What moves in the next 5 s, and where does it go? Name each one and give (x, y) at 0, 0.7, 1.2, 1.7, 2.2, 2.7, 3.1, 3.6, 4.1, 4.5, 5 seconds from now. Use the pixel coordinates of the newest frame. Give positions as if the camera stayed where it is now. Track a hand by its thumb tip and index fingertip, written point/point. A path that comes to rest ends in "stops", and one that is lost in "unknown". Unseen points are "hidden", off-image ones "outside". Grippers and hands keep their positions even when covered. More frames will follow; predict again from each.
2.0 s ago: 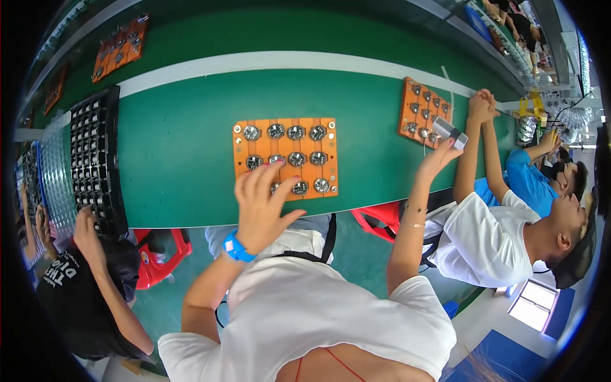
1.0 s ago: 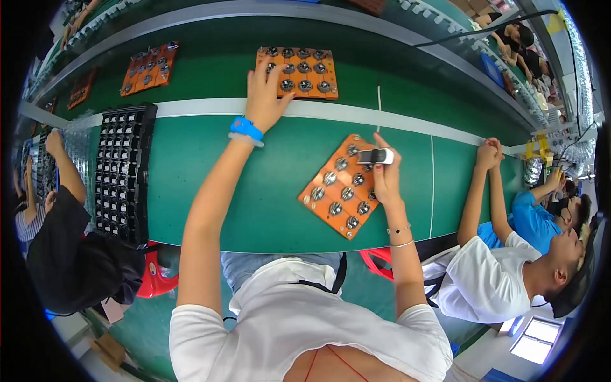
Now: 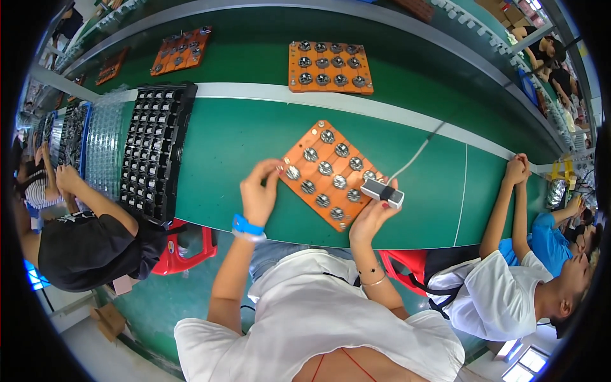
orange fixture tray of round modules: (330, 67) (326, 56) (309, 54) stops
orange fixture tray of round modules: (332, 175) (347, 174) (347, 174) (333, 188) stops
white and black corded tester: (383, 193) (412, 178) (412, 179) (397, 177) (342, 184) (363, 170) (356, 171) (381, 165) (391, 166) stops
round watch module: (327, 137) (328, 142) (328, 142) (305, 164) (323, 180) hidden hidden hidden (304, 169) stops
round watch module: (342, 150) (345, 148) (345, 148) (325, 163) (324, 165) (323, 167) (335, 168) hidden hidden hidden (323, 166)
round watch module: (356, 163) (364, 153) (364, 153) (344, 163) (341, 166) (341, 166) (343, 166) (345, 166) (359, 167) (370, 168) (371, 169)
round watch module: (369, 177) (381, 158) (381, 158) (363, 164) stops
round watch module: (310, 155) (321, 166) (321, 166) (306, 189) hidden hidden hidden hidden hidden hidden hidden
round watch module: (326, 168) (339, 171) (339, 171) (326, 188) (325, 190) (324, 193) (324, 193) hidden hidden hidden hidden
round watch module: (340, 181) (357, 177) (357, 177) (345, 189) (345, 190) (344, 192) (344, 192) (344, 192) (344, 192) hidden hidden
round watch module: (354, 195) (375, 182) (375, 182) (363, 188) stops
round watch module: (293, 173) (313, 190) (313, 190) (304, 214) (304, 218) (304, 218) (304, 218) (304, 218) hidden hidden hidden
round watch module: (308, 187) (332, 195) (332, 195) (325, 214) stops
round watch module: (323, 201) (350, 200) (350, 200) (345, 213) stops
round watch module: (337, 214) (368, 206) (368, 206) (363, 212) stops
left hand: (277, 171)/(277, 165) (321, 84)/(292, 52) (329, 88)/(323, 64) (305, 173)/(310, 149) (325, 191)/(325, 161) (318, 174)/(321, 146) (336, 178)/(337, 148) (344, 172)/(351, 148) (351, 172)/(358, 147) (368, 173)/(374, 151) (371, 176)/(377, 153)
right hand: (387, 199)/(400, 189) (414, 188)/(422, 174) (416, 188)/(424, 173) (401, 184)/(410, 166) (342, 191)/(343, 170) (362, 178)/(368, 158) (353, 177)/(356, 158) (379, 172)/(384, 153) (390, 173)/(394, 155) (389, 175)/(393, 156) unknown

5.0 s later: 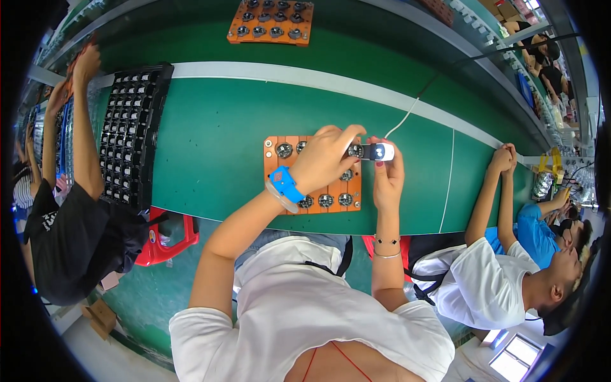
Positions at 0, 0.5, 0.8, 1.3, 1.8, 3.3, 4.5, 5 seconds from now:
white and black corded tester: (379, 150) (382, 149) (384, 149) (378, 151) (385, 169) (381, 178) (332, 178) (330, 175)
round watch module: (355, 151) (355, 149) (359, 150) (354, 151) hidden (330, 150) stops
left hand: (354, 158)/(362, 134) (354, 159)/(357, 133) (357, 159)/(359, 132) (357, 160)/(363, 132) (351, 180)/(358, 158) (325, 186)/(328, 166) (288, 185)/(285, 167) (292, 187)/(287, 166)

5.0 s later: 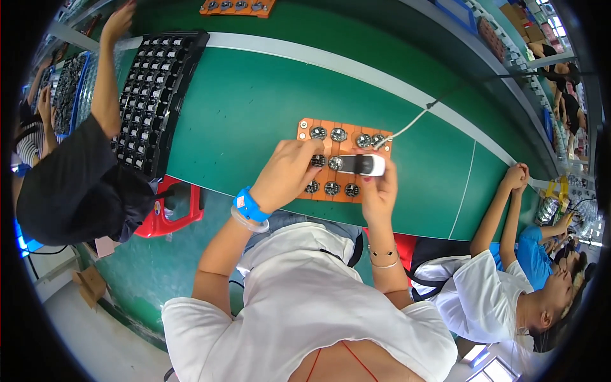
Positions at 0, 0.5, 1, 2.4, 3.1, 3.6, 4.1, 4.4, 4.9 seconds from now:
white and black corded tester: (363, 165) (347, 195) (362, 193) (365, 198) (398, 191) (381, 200) (383, 200) (381, 200) (409, 195)
round watch module: (331, 188) (331, 188) (331, 188) (347, 193) hidden hidden hidden hidden hidden
round watch module: (351, 190) (351, 190) (351, 190) (351, 190) (351, 190) (364, 194) (367, 195) (364, 194) hidden
left hand: (321, 172)/(319, 150) (313, 199)/(304, 193) (310, 197)/(308, 186) (345, 203)/(349, 189) (340, 195)/(347, 184) (363, 203)/(364, 189) (364, 203)/(369, 186) (366, 205)/(370, 185) (372, 198)/(376, 184)
right hand: (361, 176)/(368, 153) (347, 203)/(350, 182) (359, 202)/(365, 181) (363, 205)/(367, 187) (399, 199)/(405, 180) (380, 207)/(384, 186) (383, 207)/(388, 186) (382, 208)/(386, 185) (410, 202)/(417, 184)

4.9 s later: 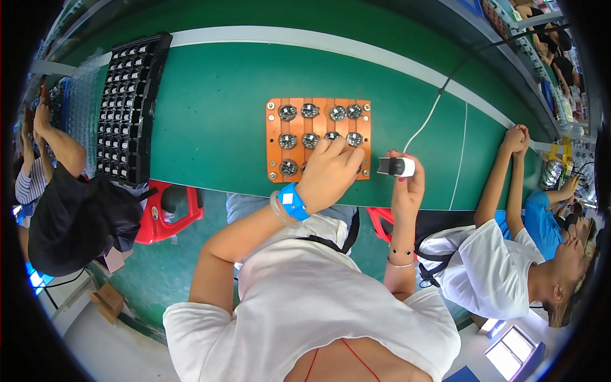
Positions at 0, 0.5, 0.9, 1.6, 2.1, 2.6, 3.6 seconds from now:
white and black corded tester: (397, 167) (383, 171) (383, 168) (388, 169) (387, 170) (391, 174) (390, 175)
round watch module: hidden (365, 168) (362, 167) (361, 167) (359, 168) (362, 174) (352, 171)
left hand: (357, 174)/(359, 158) (366, 180)/(369, 158) (363, 178)/(365, 159) (355, 167)/(354, 156) (352, 177)/(355, 161) (360, 182)/(356, 164) (319, 183)/(302, 140)
right hand: (399, 175)/(404, 154) (384, 178)/(387, 156) (386, 177)/(389, 155) (391, 180)/(394, 152) (391, 181)/(395, 153) (394, 185)/(399, 156) (387, 181)/(398, 172)

